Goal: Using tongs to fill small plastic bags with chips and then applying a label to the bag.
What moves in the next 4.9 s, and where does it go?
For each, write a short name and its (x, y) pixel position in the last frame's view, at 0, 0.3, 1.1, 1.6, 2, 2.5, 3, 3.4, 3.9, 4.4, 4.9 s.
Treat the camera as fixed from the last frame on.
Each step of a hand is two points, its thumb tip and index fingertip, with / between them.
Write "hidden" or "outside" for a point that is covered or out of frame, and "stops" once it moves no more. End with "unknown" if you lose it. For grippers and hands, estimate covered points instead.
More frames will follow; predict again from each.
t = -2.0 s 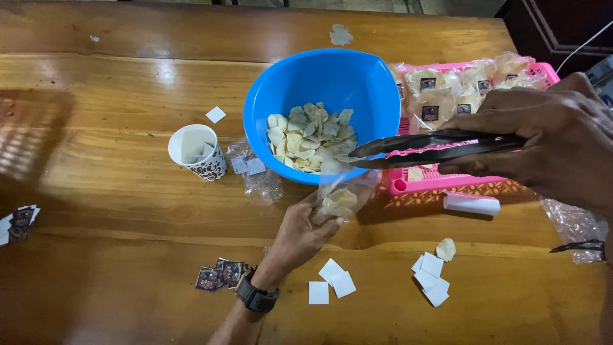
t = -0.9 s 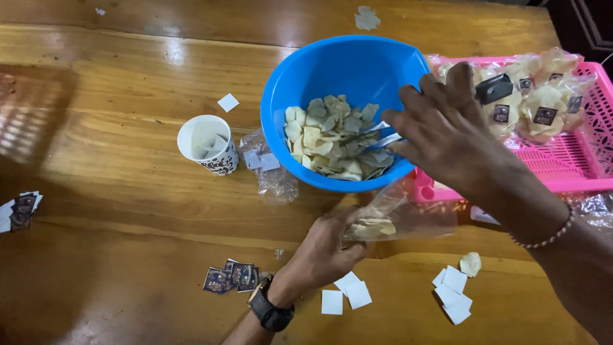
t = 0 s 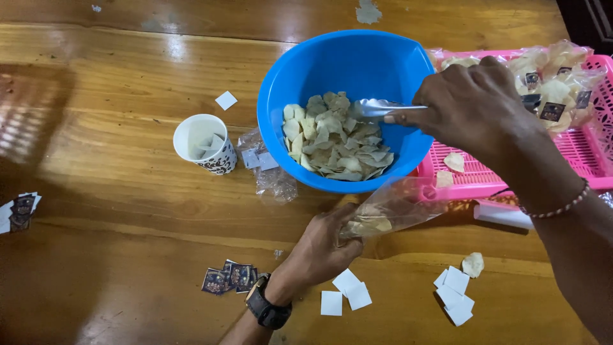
metal tongs: (417, 109) (398, 118) (380, 128) (412, 118) (521, 108) (554, 145) (476, 169) (516, 127) (411, 85) (376, 95) (379, 99)
clear plastic bag of chips: (385, 213) (385, 213) (383, 209) (373, 202) (365, 201) (372, 202) (371, 209) (373, 210) (383, 219) (380, 217) (378, 213)
left hand: (360, 240)/(374, 218) (360, 241)/(376, 216) (362, 237)/(368, 217) (366, 232)/(370, 204) (367, 230)/(372, 196) (368, 233)/(375, 202) (370, 238)/(376, 207) (370, 239)/(378, 225) (365, 249)/(386, 230) (362, 248)/(370, 230) (362, 242)/(370, 217)
right hand: (386, 119)/(438, 130) (366, 133)/(416, 136) (364, 138)/(374, 122) (398, 130)/(405, 113) (501, 139)/(498, 98) (536, 172)/(517, 143) (489, 198)/(448, 144) (491, 160)/(485, 148) (377, 101)/(435, 95) (361, 104)/(384, 101) (365, 109)/(380, 97)

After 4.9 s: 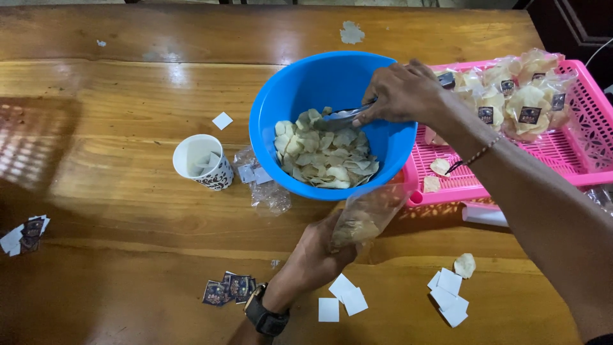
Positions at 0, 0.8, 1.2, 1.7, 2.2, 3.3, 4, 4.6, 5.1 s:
metal tongs: (364, 111) (459, 107) (484, 145) (479, 167) (462, 176) (373, 116) (362, 126) (348, 140) (351, 143)
clear plastic bag of chips: (367, 218) (350, 210) (352, 209) (358, 214) (357, 216) (371, 224) (370, 222) (367, 218) (362, 217)
left hand: (353, 246)/(360, 222) (359, 243)/(357, 206) (361, 242)/(359, 202) (359, 242)/(364, 207) (359, 241)/(363, 223) (355, 251)/(372, 234) (355, 250)/(363, 233) (352, 246)/(357, 235) (353, 245)/(366, 213)
right hand: (351, 121)/(366, 110) (454, 130)/(454, 98) (482, 168)/(472, 141) (483, 193)/(457, 157) (451, 206)/(429, 166) (352, 121)/(391, 118) (345, 125)/(389, 141) (340, 147)/(372, 150) (342, 152)/(363, 150)

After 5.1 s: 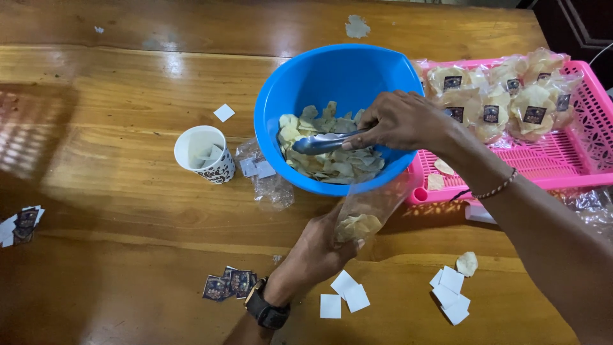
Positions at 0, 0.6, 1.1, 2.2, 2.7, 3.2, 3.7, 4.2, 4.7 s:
metal tongs: (356, 138) (360, 141) (410, 118) (494, 167) (482, 170) (421, 133) (375, 139) (412, 145) (387, 135)
clear plastic bag of chips: (367, 213) (364, 211) (360, 208) (365, 213) (366, 209) (372, 218) (381, 222) stops
left hand: (358, 241)/(371, 209) (361, 242)/(370, 212) (363, 241)/(366, 205) (367, 243)/(367, 205) (363, 240)/(369, 203) (363, 247)/(372, 217) (364, 249)/(374, 231) (363, 245)/(370, 234) (361, 247)/(365, 241)
right hand: (348, 147)/(368, 146) (352, 153)/(361, 135) (409, 137)/(419, 113) (490, 195)/(491, 166) (468, 205)/(477, 170) (405, 154)/(426, 141) (398, 165)/(367, 134) (420, 167)/(403, 130) (402, 169)/(383, 129)

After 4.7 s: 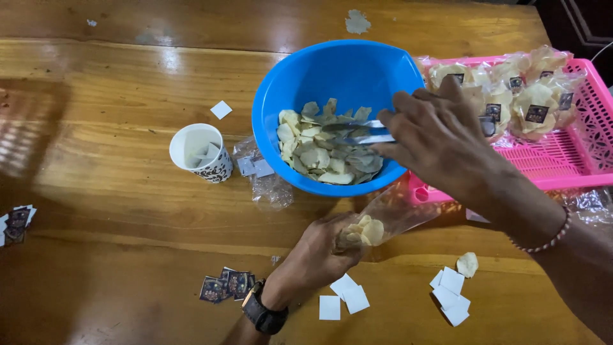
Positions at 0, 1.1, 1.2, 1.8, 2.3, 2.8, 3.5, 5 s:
metal tongs: (388, 132) (381, 140) (389, 137) (378, 128) (376, 126) (371, 129) (390, 97) (430, 102)
clear plastic bag of chips: (378, 218) (376, 217) (375, 217) (375, 217) (375, 216) (373, 214) (368, 214) (359, 206)
left hand: (360, 247)/(364, 241) (359, 246)/(366, 232) (359, 246)/(366, 233) (359, 245)/(362, 235) (360, 246)/(363, 232) (356, 243)/(355, 233) (362, 241)/(360, 222) (361, 237)/(365, 203)
right hand: (403, 167)/(383, 126) (402, 173)/(375, 130) (398, 165)/(383, 125) (364, 137)/(373, 123) (368, 138)/(369, 119) (377, 137)/(368, 123) (383, 117)/(384, 99) (411, 119)/(408, 94)

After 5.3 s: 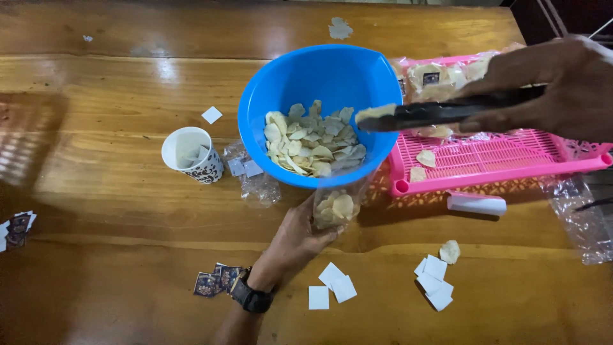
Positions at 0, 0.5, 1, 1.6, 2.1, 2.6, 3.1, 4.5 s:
metal tongs: (465, 107) (469, 143) (444, 155) (394, 110) (367, 132) (376, 131) (415, 104) (459, 160)
clear plastic bag of chips: (338, 196) (346, 203) (350, 206) (349, 205) (355, 209) (344, 200) (335, 197) (350, 206)
left hand: (348, 230)/(347, 195) (348, 233)/(353, 200) (346, 231)/(351, 195) (346, 234)/(351, 200) (343, 235)/(353, 215) (348, 236)/(346, 189) (338, 226)/(342, 201) (341, 237)/(349, 206)
right hand: (470, 133)/(449, 96) (470, 158)/(441, 138) (445, 173)/(409, 143) (378, 123)/(390, 118) (361, 145)/(375, 145) (368, 141)/(367, 130) (422, 121)/(404, 102) (453, 175)/(427, 160)

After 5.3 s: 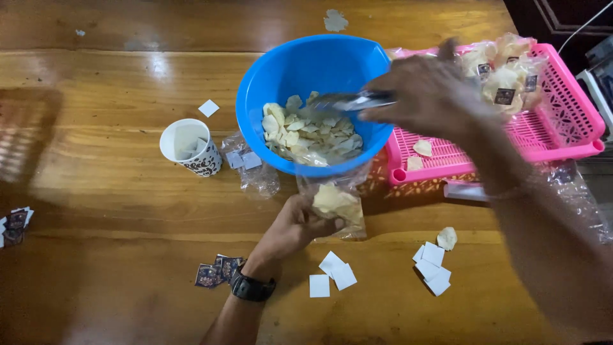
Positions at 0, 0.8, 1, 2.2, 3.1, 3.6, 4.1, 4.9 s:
metal tongs: (381, 99) (354, 112) stops
clear plastic bag of chips: (334, 196) (358, 215) (374, 224) (414, 270) (402, 258) (409, 257) (416, 262) (405, 264)
left hand: (346, 224)/(351, 204) (365, 242)/(372, 206) (378, 261)/(381, 210) (413, 287)/(405, 270) (416, 294)/(416, 274) (418, 294)/(411, 270) (407, 276)/(414, 264) (394, 277)/(391, 229)
right hand: (363, 116)/(384, 114) (382, 200)/(375, 183) (386, 203)/(386, 194) (445, 282)/(441, 271) (458, 295)/(465, 283) (419, 269)/(420, 253) (428, 257)/(432, 267) (425, 228)/(431, 258)

